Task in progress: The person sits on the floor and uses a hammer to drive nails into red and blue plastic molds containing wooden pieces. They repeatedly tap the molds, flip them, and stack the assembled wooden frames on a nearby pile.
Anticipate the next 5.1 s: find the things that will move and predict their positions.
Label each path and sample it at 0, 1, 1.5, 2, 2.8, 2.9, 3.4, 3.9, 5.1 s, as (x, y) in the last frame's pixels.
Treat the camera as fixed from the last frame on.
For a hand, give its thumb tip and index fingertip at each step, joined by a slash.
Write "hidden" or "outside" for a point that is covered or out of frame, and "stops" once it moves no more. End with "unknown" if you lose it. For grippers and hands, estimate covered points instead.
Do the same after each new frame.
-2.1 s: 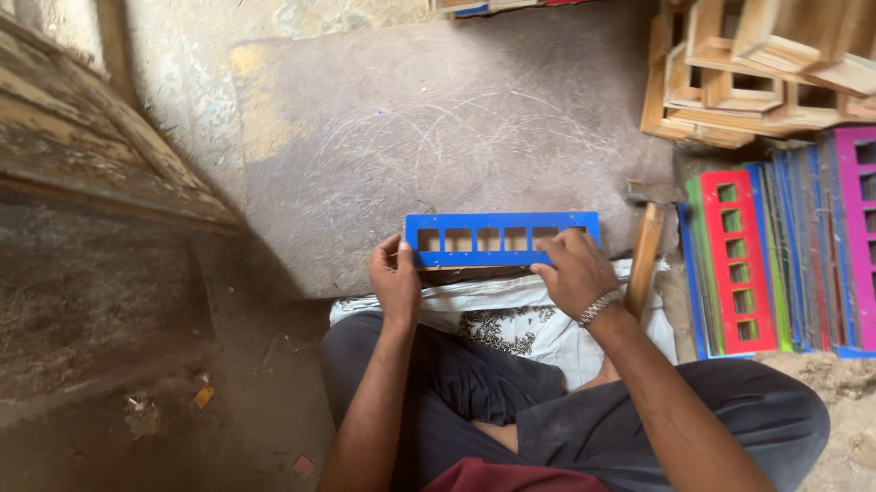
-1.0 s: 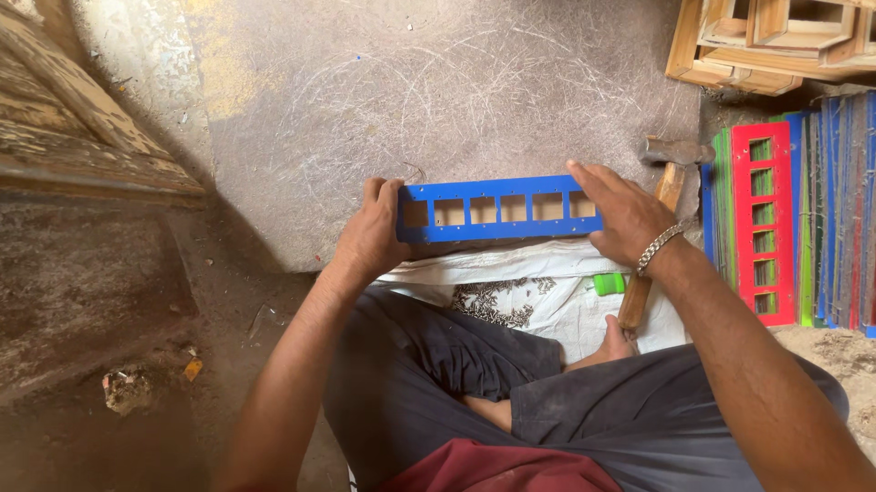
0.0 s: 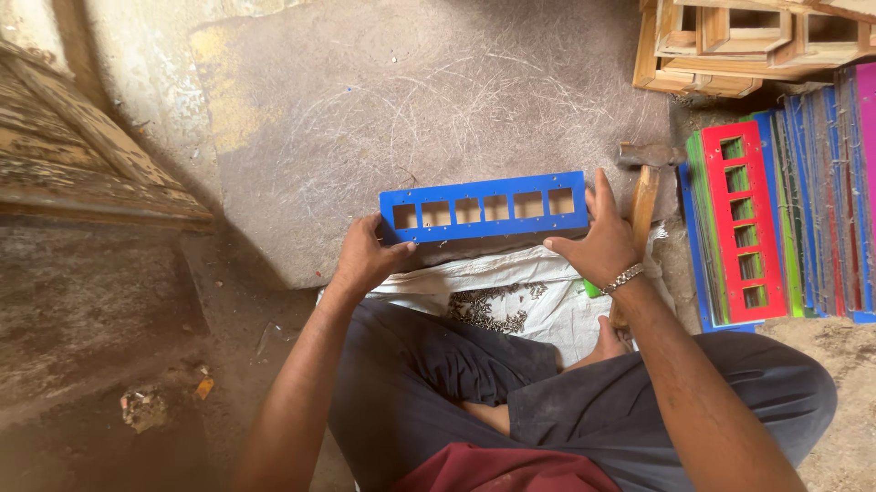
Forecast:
wooden-handled hammer: (641, 221) (647, 247) (641, 236) (653, 216) (652, 211) (652, 216) (617, 226) (607, 225) (619, 219)
left hand: (410, 247)/(401, 229) (505, 344)/(502, 346) (529, 282)/(524, 275) (562, 177)/(568, 169) (570, 183)/(576, 175) (570, 185)/(574, 176) (560, 179)/(552, 144) (560, 179)/(545, 140) (541, 177)/(536, 133)
right hand: (548, 246)/(605, 169) (615, 295)/(664, 262) (615, 274)/(632, 248) (620, 259)/(631, 232) (649, 234)/(637, 231) (651, 227)/(644, 220) (608, 278)/(645, 234) (601, 281)/(634, 235) (599, 264)/(628, 230)

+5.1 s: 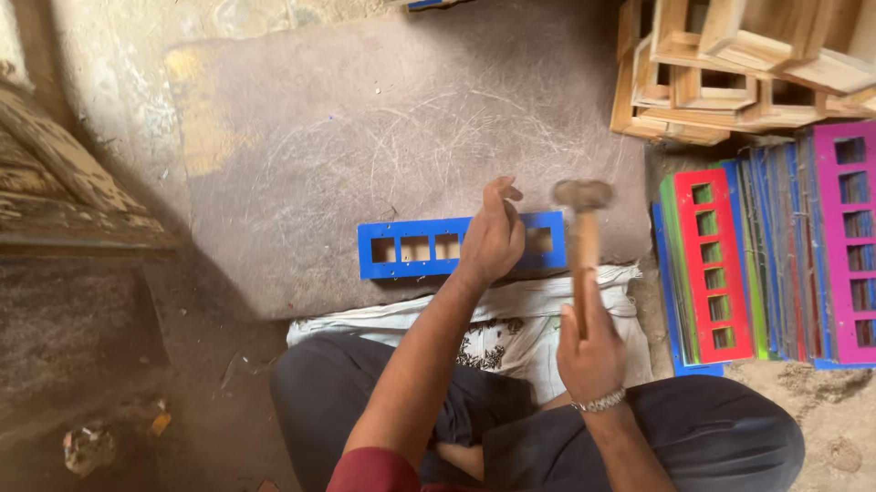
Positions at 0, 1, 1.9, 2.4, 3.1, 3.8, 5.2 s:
blue six-hole plate on wooden frame: (460, 246) (474, 245) (502, 242) stops
wooden-handled hammer: (586, 257) (617, 293) (621, 293) (623, 309) (620, 305) (625, 290) (641, 283)
left hand: (512, 210)/(507, 167) (390, 281)/(388, 212) (469, 356)/(470, 341) (454, 346)/(456, 340) (466, 356)/(459, 353) (412, 237)/(414, 224) (421, 227)/(421, 226)
right hand: (565, 301)/(593, 269) (598, 309)/(622, 277) (603, 304)/(602, 303) (606, 315)/(606, 314) (603, 310)/(604, 309) (606, 300)/(609, 300) (597, 309)/(626, 283)

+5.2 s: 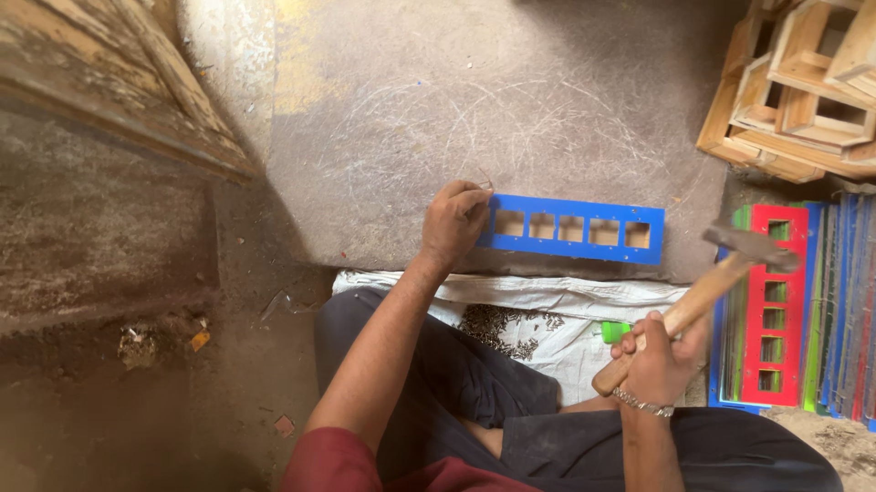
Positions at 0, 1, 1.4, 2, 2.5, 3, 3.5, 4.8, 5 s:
blue six-hole plate on wooden frame: (564, 227) (564, 227) (564, 227) (564, 227) (564, 227) (564, 227) (564, 227) (504, 201) (497, 216)
wooden-handled hammer: (699, 298) (527, 235) (530, 235) (528, 236) (539, 238) (519, 229) (527, 243) (654, 329) (652, 328)
left hand: (486, 199)/(486, 198) (481, 197)/(460, 167) (481, 198)/(459, 168) (482, 199)/(461, 170) (476, 202)/(454, 167) (464, 192)/(456, 176) (466, 200)/(455, 180) (504, 226)/(538, 190) (522, 239)/(538, 193)
right hand: (648, 314)/(681, 296) (523, 293)/(538, 246) (524, 291)/(537, 245) (527, 292)/(537, 244) (537, 292)/(553, 246) (521, 285)/(531, 241) (521, 300)/(541, 256) (632, 339)/(668, 307) (629, 339)/(669, 308)

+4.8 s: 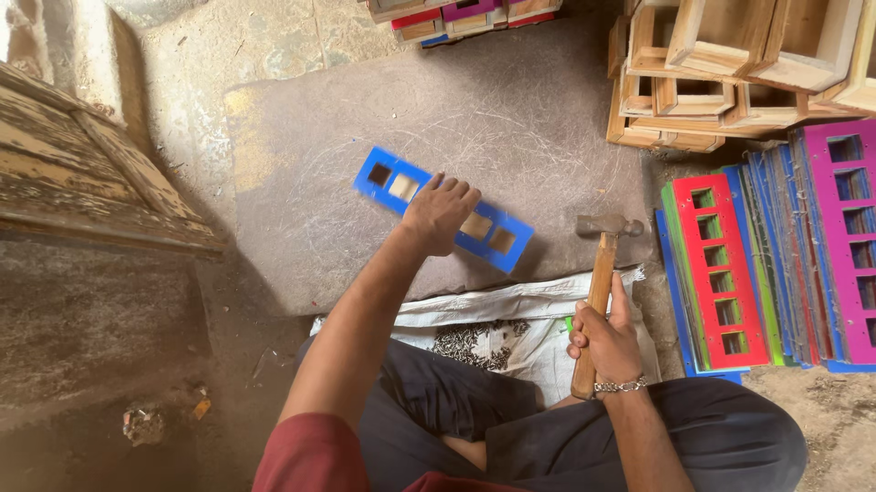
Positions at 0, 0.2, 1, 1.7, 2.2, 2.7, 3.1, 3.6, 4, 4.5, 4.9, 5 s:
blue six-hole plate on wooden frame: (443, 209) (438, 223) (435, 230) (434, 222) (443, 239) stops
wooden-handled hammer: (600, 291) (599, 291) (538, 247) (592, 289) (592, 294) (592, 302) (592, 296) (592, 290) (592, 283) (591, 282) (575, 263) (566, 256)
left hand: (447, 231)/(468, 192) (463, 239)/(463, 194) (475, 248)/(456, 213) (459, 251)/(450, 194) (473, 354)/(471, 336) (470, 352)/(469, 348) (479, 298)/(478, 310) (487, 219)/(492, 215) (496, 196)/(497, 189) (498, 200)/(500, 195) stops
right hand: (579, 305)/(611, 269) (578, 306)/(613, 270) (533, 305)/(545, 258) (573, 307)/(599, 269) (577, 308)/(606, 273) (576, 314)/(606, 279) (576, 308)/(607, 277) (575, 301)/(605, 270) (576, 295)/(606, 266) (580, 291)/(603, 260) (555, 301)/(591, 256) (553, 298)/(585, 250)

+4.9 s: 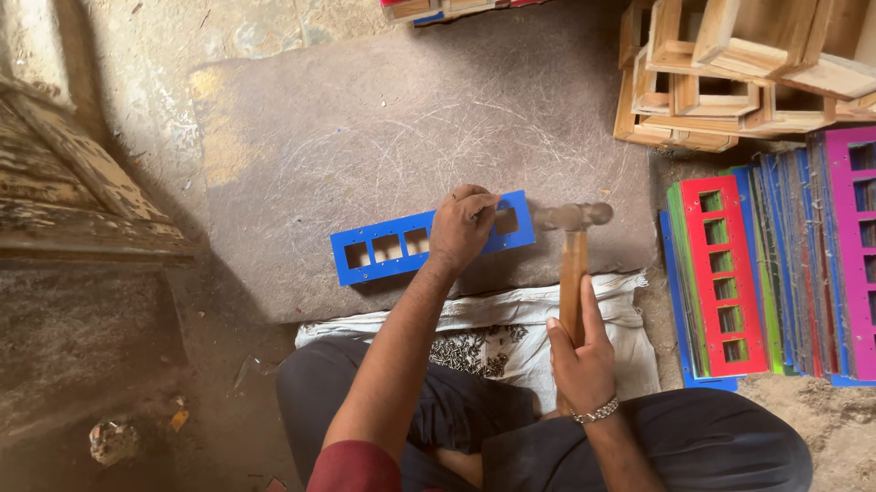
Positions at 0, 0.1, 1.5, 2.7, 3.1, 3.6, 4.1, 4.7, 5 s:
wooden-handled hammer: (574, 280) (565, 274) (562, 232) (583, 313) (598, 331) (605, 339) (615, 338) (605, 325) (602, 315)
left hand: (492, 207)/(493, 204) (491, 206)/(492, 203) (474, 208)/(457, 163) (479, 216)/(465, 182) (488, 381)/(489, 362) (483, 376)/(482, 364) (491, 379)/(486, 370) (369, 254)/(371, 245) (370, 239)/(370, 232)
right hand: (551, 319)/(591, 273) (550, 318)/(586, 269) (547, 287)/(573, 255) (563, 334)/(597, 293) (582, 340)/(608, 300) (588, 351)/(611, 311) (597, 351)/(618, 314) (587, 336)/(610, 293) (585, 327)/(605, 285)

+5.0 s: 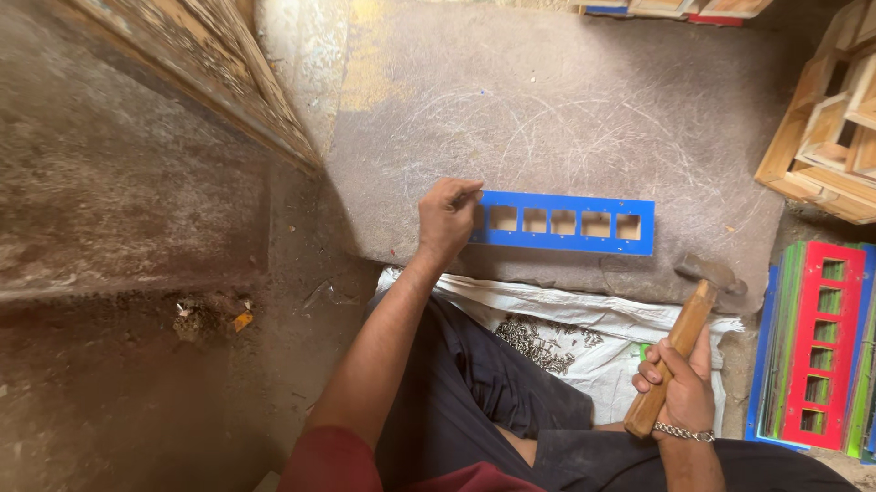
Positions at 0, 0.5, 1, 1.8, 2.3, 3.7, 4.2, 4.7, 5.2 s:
blue six-hole plate on wooden frame: (554, 221) (554, 221) (554, 221) (554, 221) (554, 221) (581, 258) (576, 251) (721, 289) hidden
wooden-handled hammer: (683, 338) (654, 316) (543, 251) (517, 224) (667, 231) (710, 348) (749, 357) (746, 346) (702, 300)
left hand: (476, 193)/(480, 186) (481, 191)/(485, 189) (479, 192)/(482, 184) (479, 192)/(456, 167) (464, 194)/(452, 165) (520, 297)/(515, 246) (507, 298)/(524, 286) (676, 365)/(707, 334) unknown
right hand: (664, 344)/(692, 311) (619, 346)/(669, 307) (533, 303)/(555, 258) (523, 276)/(528, 228) (573, 270)/(606, 230) (670, 357)/(729, 328) (712, 353)/(774, 330) (732, 338)/(807, 320) (696, 287)/(746, 268)

